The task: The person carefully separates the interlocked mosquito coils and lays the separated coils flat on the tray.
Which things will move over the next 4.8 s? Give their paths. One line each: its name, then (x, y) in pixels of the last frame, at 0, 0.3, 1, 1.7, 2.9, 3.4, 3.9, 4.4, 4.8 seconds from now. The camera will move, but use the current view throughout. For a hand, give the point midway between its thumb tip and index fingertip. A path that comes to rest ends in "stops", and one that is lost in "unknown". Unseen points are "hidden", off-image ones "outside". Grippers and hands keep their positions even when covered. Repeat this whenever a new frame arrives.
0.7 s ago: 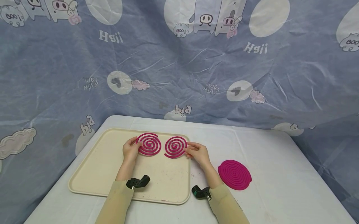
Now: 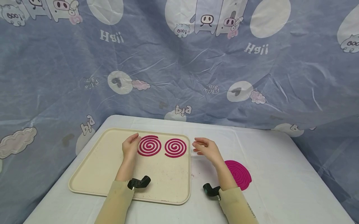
interlocked pair of pink mosquito coils: (238, 174) (238, 174) (238, 174) (238, 174) (231, 174) (219, 160) (197, 144) (195, 148) (196, 144)
left hand: (142, 136) (156, 133) (206, 151) (217, 167) (220, 170) (209, 155) (186, 139) stops
right hand: (198, 142) (215, 141) (241, 155) (247, 161) (242, 159) (232, 147) (207, 141) (198, 144) (200, 141)

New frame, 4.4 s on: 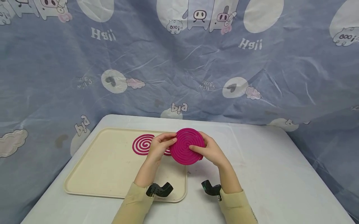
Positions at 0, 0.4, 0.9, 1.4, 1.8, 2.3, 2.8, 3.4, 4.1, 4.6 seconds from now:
interlocked pair of pink mosquito coils: (187, 146) (188, 142) (186, 140) (181, 138) (183, 139) (184, 139) (184, 141) stops
left hand: (180, 137) (181, 136) (187, 138) (184, 136) (185, 137) (187, 138) stops
right hand: (193, 141) (195, 138) (191, 137) (193, 132) (189, 138) (190, 139) stops

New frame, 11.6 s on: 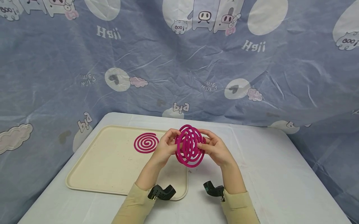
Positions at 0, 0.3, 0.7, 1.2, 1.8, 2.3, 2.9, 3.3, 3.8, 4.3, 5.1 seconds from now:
left hand: (187, 139) (187, 140) (187, 138) (190, 140) (194, 142) (193, 142) (190, 142) (186, 140) (182, 138) (182, 146) (182, 136)
right hand: (201, 138) (201, 138) (202, 139) (199, 142) (199, 143) (199, 143) (201, 144) (204, 145) (205, 141) (207, 139) (210, 130)

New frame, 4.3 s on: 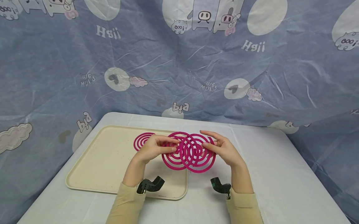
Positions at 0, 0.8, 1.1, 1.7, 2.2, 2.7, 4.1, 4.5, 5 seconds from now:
interlocked pair of pink mosquito coils: (188, 152) (191, 143) (191, 139) (190, 153) (190, 157) (190, 162) (191, 139) (190, 138) (190, 146)
left hand: (181, 146) (182, 136) (182, 132) (184, 148) (184, 153) (184, 156) (181, 132) (182, 135) (184, 142)
right hand: (207, 139) (210, 130) (212, 126) (206, 140) (204, 146) (205, 149) (212, 127) (212, 129) (208, 136)

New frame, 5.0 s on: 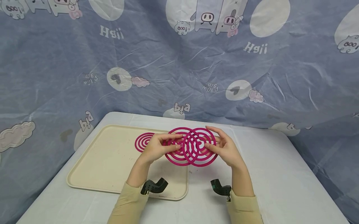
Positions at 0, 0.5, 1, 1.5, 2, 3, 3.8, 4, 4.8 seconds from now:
interlocked pair of pink mosquito coils: (191, 147) (192, 137) (193, 151) (195, 136) (193, 156) (194, 150) (192, 138) (189, 155) (192, 136)
left hand: (185, 142) (183, 132) (187, 145) (186, 132) (187, 149) (186, 143) (183, 136) (184, 148) (179, 129)
right hand: (209, 137) (216, 130) (210, 145) (216, 128) (210, 148) (211, 141) (213, 131) (207, 143) (214, 131)

